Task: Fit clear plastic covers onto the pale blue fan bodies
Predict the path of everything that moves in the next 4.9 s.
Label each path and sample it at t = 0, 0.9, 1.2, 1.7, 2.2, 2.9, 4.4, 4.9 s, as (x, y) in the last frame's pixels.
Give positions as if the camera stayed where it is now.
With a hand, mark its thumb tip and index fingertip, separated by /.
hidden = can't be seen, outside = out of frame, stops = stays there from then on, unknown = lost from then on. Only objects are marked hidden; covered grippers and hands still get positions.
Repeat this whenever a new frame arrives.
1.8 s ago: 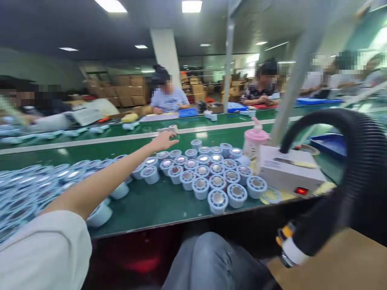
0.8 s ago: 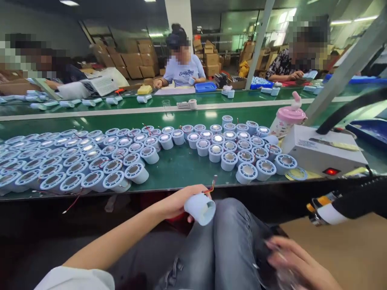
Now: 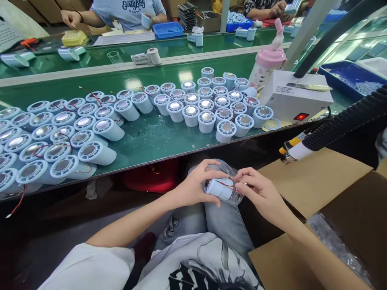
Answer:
pale blue fan body: (220, 188) (230, 191) (231, 193) (231, 194) (231, 196) (232, 194) (167, 39) (167, 39)
pale blue fan body: (226, 130) (226, 130) (226, 130) (226, 130) (226, 130) (226, 130) (226, 130) (202, 120)
clear plastic cover: (235, 192) (242, 194) (244, 194) (244, 196) (245, 198) (244, 196) hidden hidden
left hand: (224, 210)/(229, 179) (227, 215)/(237, 174) (226, 218)/(239, 176) (225, 218)/(240, 178) (224, 218)/(241, 178) (230, 217)/(238, 177) unknown
right hand: (237, 183)/(235, 194) (243, 208)/(240, 184) (244, 206)/(242, 184) (246, 188)/(240, 185) (245, 179)/(237, 204) (243, 209)/(239, 188) unknown

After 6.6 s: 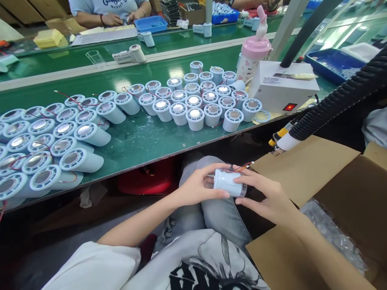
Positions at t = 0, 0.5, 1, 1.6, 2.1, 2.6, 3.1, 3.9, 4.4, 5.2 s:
pale blue fan body: (228, 183) (230, 189) (230, 189) (230, 191) (231, 189) (235, 194) (186, 157) (177, 29) stops
pale blue fan body: (195, 118) (195, 118) (195, 118) (195, 118) (195, 118) (195, 118) (195, 118) (195, 118) (189, 119) (212, 190)
clear plastic cover: (239, 186) (242, 191) (242, 192) (243, 193) (243, 191) (244, 195) hidden hidden hidden hidden
left hand: (230, 197)/(231, 168) (227, 213)/(237, 172) (227, 214)/(237, 173) (225, 215)/(238, 175) (228, 211)/(236, 175) (228, 216)/(239, 175) (216, 169)/(218, 162) (182, 61)/(173, 64) (198, 126)/(190, 114) (226, 180)/(228, 185)
right hand: (237, 200)/(234, 181) (242, 203)/(240, 181) (243, 187)/(239, 179) (242, 173)/(237, 192) (240, 177)/(234, 197) (245, 205)/(239, 182) (300, 173)/(276, 174) unknown

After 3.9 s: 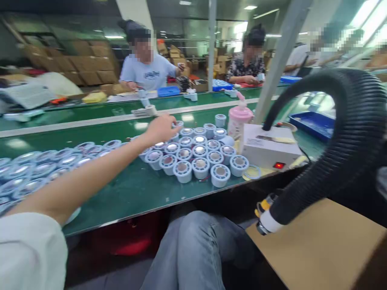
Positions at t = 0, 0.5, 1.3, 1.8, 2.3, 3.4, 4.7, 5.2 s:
pale blue fan body: (183, 171) (182, 174) (188, 288) (203, 279) (211, 281) (221, 280) hidden hidden
clear plastic cover: hidden hidden (225, 259) outside outside outside hidden hidden
left hand: (181, 126)/(175, 127) (190, 181)/(184, 167) (207, 273)/(212, 279) outside/(219, 262) outside/(220, 249) outside/(228, 242) unknown

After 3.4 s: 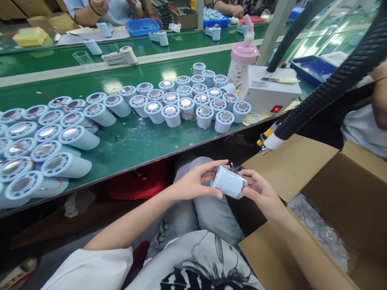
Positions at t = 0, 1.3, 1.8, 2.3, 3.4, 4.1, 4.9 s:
pale blue fan body: (228, 182) hidden hidden hidden (223, 184) (229, 186) (230, 191)
clear plastic cover: hidden hidden hidden hidden (238, 187) (242, 189) (244, 193)

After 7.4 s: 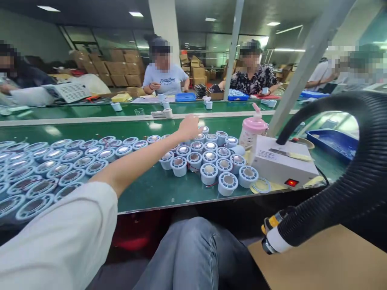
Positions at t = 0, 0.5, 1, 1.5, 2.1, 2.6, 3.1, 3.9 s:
pale blue fan body: (179, 166) (175, 172) (179, 277) (195, 277) (210, 289) outside outside outside
left hand: (205, 130)/(199, 127) (184, 180)/(178, 168) (198, 245)/(205, 257) outside/(219, 273) outside/(227, 259) outside/(228, 261) outside/(226, 265) outside/(231, 280)

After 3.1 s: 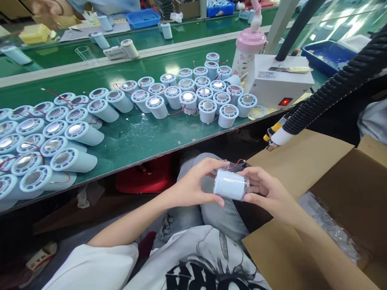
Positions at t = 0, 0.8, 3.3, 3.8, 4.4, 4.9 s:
pale blue fan body: (230, 185) (232, 187) hidden (231, 13) stops
pale blue fan body: (157, 106) (157, 106) (157, 106) (147, 111) (200, 183) (209, 205)
left hand: (228, 208)/(233, 165) (227, 211)/(239, 169) unknown
right hand: (241, 195)/(239, 178) (246, 175)/(238, 179) unknown

